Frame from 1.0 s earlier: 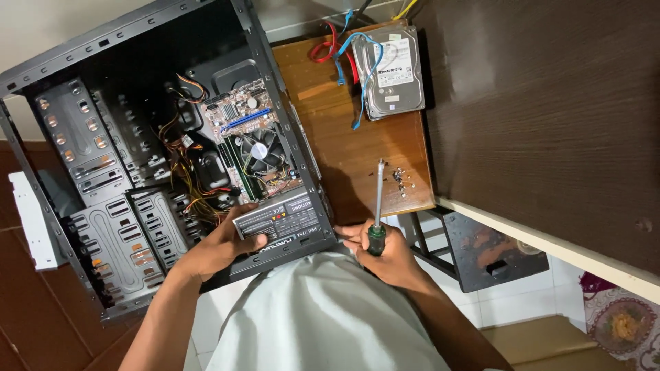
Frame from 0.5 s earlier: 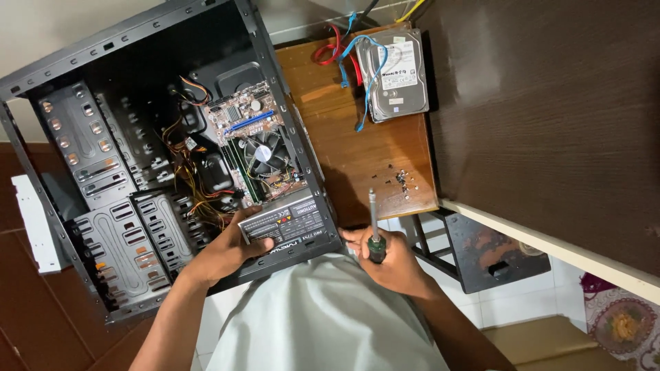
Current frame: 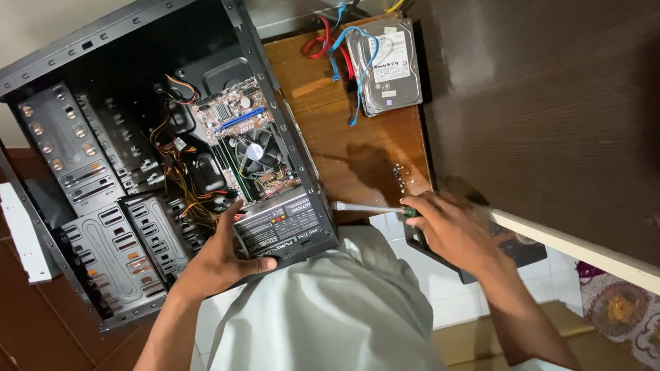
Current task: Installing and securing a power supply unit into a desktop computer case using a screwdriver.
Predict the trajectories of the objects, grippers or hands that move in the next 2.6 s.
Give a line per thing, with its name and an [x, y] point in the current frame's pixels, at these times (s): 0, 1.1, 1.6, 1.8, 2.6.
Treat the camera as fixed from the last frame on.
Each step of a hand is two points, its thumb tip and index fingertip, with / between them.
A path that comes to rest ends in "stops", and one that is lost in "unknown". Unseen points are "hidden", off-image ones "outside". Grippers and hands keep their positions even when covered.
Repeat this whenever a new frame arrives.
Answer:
open black computer case: [163, 157] [163, 157] [163, 157] [149, 157] [160, 159]
left hand: [277, 262]/[242, 201] [271, 258]/[251, 211] [234, 245]/[193, 206] [124, 230]/[32, 222] [136, 226]/[70, 212]
right hand: [411, 217]/[403, 202] [398, 208]/[400, 197] [405, 214]/[406, 204] [409, 223]/[405, 205] [411, 228]/[407, 218]

